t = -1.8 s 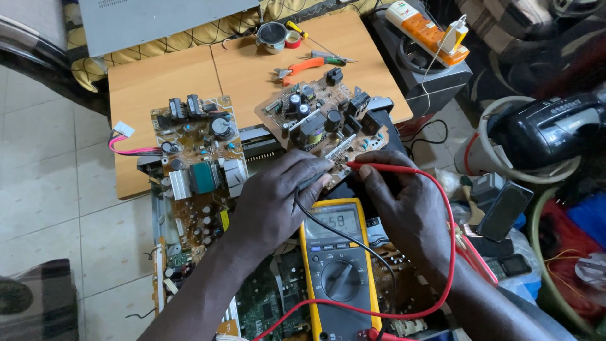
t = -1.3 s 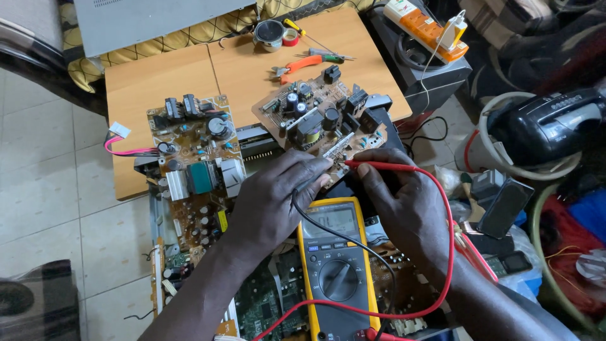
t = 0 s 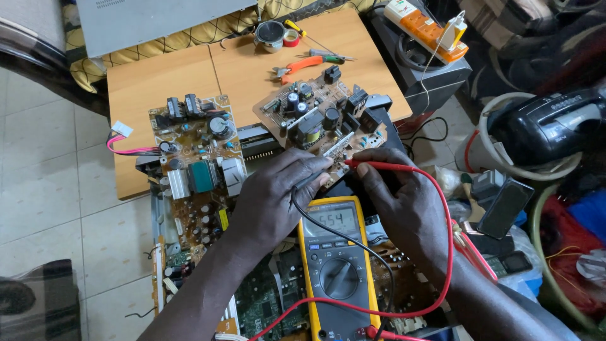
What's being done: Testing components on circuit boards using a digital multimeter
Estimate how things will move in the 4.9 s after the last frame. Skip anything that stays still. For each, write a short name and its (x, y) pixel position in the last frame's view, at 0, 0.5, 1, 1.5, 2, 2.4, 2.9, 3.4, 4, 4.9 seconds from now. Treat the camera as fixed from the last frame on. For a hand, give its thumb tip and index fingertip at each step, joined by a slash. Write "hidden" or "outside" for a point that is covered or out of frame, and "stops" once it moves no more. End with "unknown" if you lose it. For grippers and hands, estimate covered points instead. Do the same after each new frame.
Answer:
red multimeter probe: (379, 165) (380, 165) (380, 165) (379, 165) (380, 164) (380, 173) (378, 177) stops
right hand: (358, 169)/(352, 157) (360, 165)/(354, 154) (357, 170)/(349, 155) (358, 171)/(348, 155) (359, 168)/(350, 155) (361, 175)/(357, 169) (358, 179)/(359, 171) (357, 179)/(359, 173) (357, 180)/(351, 169) (362, 178)/(355, 168)

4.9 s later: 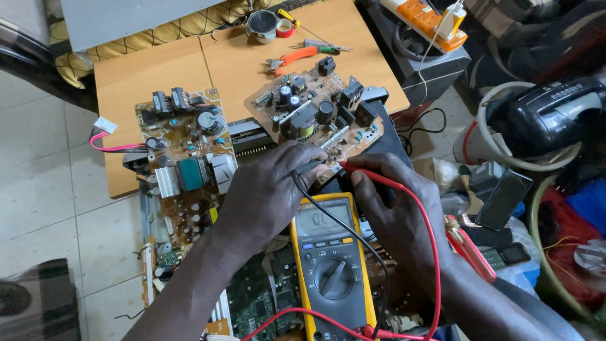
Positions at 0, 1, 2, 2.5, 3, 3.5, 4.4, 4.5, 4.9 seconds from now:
red multimeter probe: (372, 175) (371, 174) (371, 174) (370, 174) (370, 174) (369, 174) (394, 169) stops
black multimeter probe: (307, 168) (305, 168) (306, 168) (305, 167) (306, 168) (304, 169) (289, 177) stops
left hand: (314, 174)/(328, 157) (303, 178)/(322, 152) (320, 177)/(325, 147) (322, 175)/(325, 155) (318, 177)/(324, 150) (322, 175)/(322, 153) (311, 175)/(307, 171) stops
right hand: (357, 175)/(350, 165) (357, 173)/(348, 162) (354, 175)/(347, 164) (353, 176)/(345, 164) (353, 176)/(346, 164) (352, 174)/(345, 163) (388, 161)/(378, 161) stops

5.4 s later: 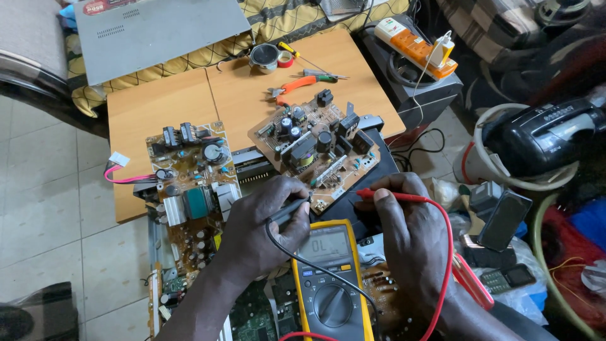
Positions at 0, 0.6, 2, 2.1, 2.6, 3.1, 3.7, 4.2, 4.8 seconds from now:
black multimeter probe: (287, 209) (285, 211) (286, 210) (285, 209) (286, 207) (284, 208) (282, 209) (266, 205) (261, 144)
left hand: (303, 209)/(305, 198) (302, 209)/(304, 200) (302, 206)/(304, 195) (303, 205)/(305, 192) (304, 206)/(305, 191) (302, 206)/(302, 194) (301, 204)/(301, 195) (288, 191)/(288, 186) (296, 182)/(284, 133)

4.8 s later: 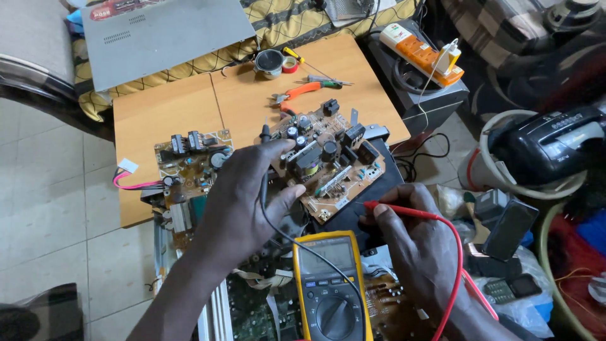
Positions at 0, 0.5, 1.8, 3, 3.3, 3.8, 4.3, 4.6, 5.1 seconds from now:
brown circuit board with green underside: (322, 157) (324, 160) (309, 165) (333, 145) (348, 149) (345, 164) (344, 160) (346, 159) (339, 167)
red multimeter probe: (399, 209) (399, 211) (410, 205) (404, 201) (423, 203) (425, 198) (434, 194) (439, 194) (443, 199)
black multimeter probe: (265, 156) (291, 160) (319, 149) (259, 181) (262, 174) (254, 164) (263, 166) (267, 179) (260, 213)
left hand: (299, 194)/(288, 145) (260, 179)/(325, 156) (333, 204)/(334, 159) (295, 172)/(316, 149) (285, 154)/(300, 143) (280, 155)/(283, 138) (290, 163)/(289, 147) (295, 177)/(290, 164) (292, 211)/(282, 213)
right hand: (381, 205)/(378, 204) (379, 207)/(379, 204) (395, 199)/(393, 195) (377, 199)/(372, 186) (391, 199)/(398, 188) (398, 194)/(393, 170) (395, 200)/(411, 163) (396, 201)/(415, 166) (393, 207)/(415, 164)

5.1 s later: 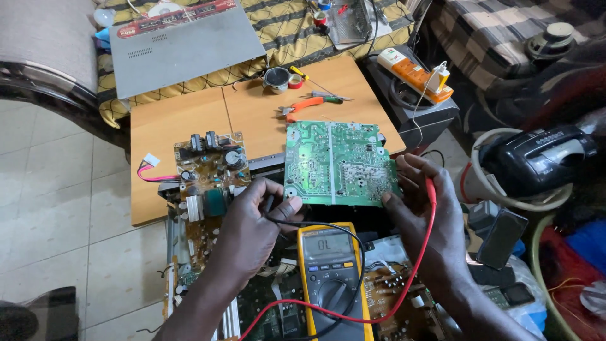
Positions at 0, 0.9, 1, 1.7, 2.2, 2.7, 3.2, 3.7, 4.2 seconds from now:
brown circuit board with green underside: (339, 164) (301, 181) stops
red multimeter probe: (430, 189) (385, 209) (384, 210) (399, 200) (367, 199) (325, 192) (332, 194) (325, 201) (323, 204)
black multimeter probe: (268, 203) (234, 219) (232, 219) (227, 210) (222, 216) (225, 223) (233, 227) stops
left hand: (297, 202)/(287, 204) (266, 224)/(253, 220) (265, 225)/(253, 218) (243, 219)/(245, 209) (233, 225)/(230, 201) (245, 226)/(242, 209) (251, 232)/(249, 216) stops
right hand: (386, 197)/(406, 161) (350, 223)/(354, 193) (350, 224)/(353, 197) (391, 197)/(376, 173) (355, 201)/(352, 187) (315, 195)/(303, 190) (326, 200)/(320, 191) (322, 206)/(316, 197) (319, 208)/(312, 200)

